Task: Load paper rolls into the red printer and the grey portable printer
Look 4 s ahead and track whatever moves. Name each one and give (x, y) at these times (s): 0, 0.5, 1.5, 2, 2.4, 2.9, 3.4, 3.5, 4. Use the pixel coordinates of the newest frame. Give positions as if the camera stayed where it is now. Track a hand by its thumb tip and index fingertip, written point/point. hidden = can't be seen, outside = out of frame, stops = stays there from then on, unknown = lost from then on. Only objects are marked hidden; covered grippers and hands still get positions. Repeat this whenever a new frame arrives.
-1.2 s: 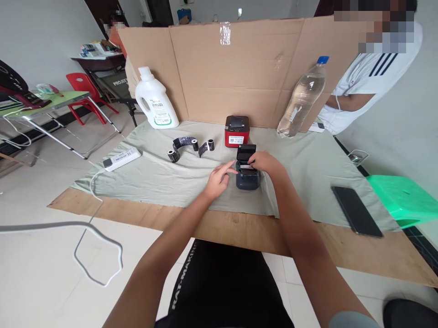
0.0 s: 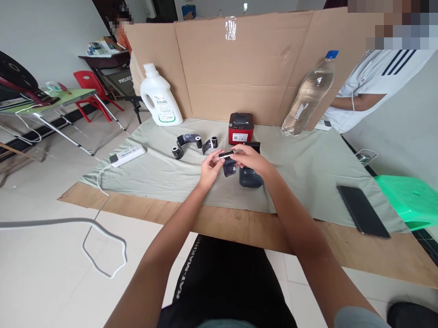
black-printed paper roll: (227, 156) (223, 156) (185, 143) (187, 150) (188, 155) stops
black-printed paper roll: (198, 141) (198, 141) (198, 141) (199, 130) (234, 144) (242, 150) (248, 163) stops
left hand: (224, 159)/(223, 150) (224, 160)/(221, 152) (188, 142)/(183, 133) (202, 132)/(198, 126) (234, 133)/(231, 135) (241, 152)/(237, 150) (245, 170)/(241, 164) (245, 169)/(243, 164) (242, 184)/(253, 175)
right hand: (231, 158)/(229, 153) (227, 155)/(224, 149) (203, 186)/(199, 172) (209, 176)/(204, 168) (237, 145)/(231, 138) (244, 153)/(242, 151) (250, 165)/(245, 162) stops

